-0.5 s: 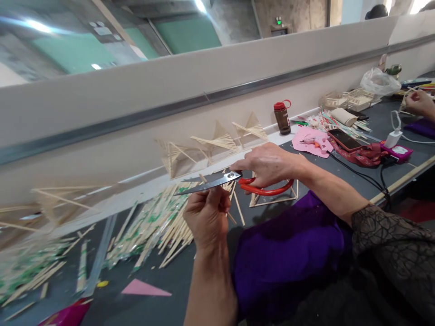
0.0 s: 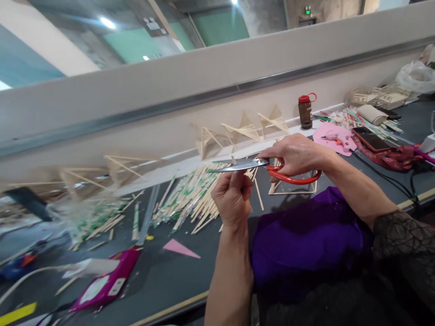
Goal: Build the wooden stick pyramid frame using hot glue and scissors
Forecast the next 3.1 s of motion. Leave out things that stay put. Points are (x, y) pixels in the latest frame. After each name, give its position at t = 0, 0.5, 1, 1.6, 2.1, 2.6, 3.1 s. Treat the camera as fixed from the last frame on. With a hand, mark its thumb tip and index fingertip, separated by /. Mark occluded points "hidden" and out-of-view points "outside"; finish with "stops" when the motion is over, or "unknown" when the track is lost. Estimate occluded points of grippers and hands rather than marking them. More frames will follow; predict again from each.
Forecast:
thin wooden stick: (235, 175) (244, 186) (234, 174) (234, 174) (238, 174) (243, 176) (246, 181)
left hand: (243, 168)/(245, 177) (239, 173)/(247, 179) (239, 168)/(239, 176) (242, 166)/(237, 175) (240, 170)/(240, 175) (248, 170)/(245, 179) (251, 176)/(250, 184)
right hand: (269, 173)/(261, 163) (274, 173)/(269, 167) (274, 171)/(272, 168) (272, 169)/(270, 164) (267, 180)/(267, 168) (265, 183)/(268, 169) (274, 181)/(274, 171)

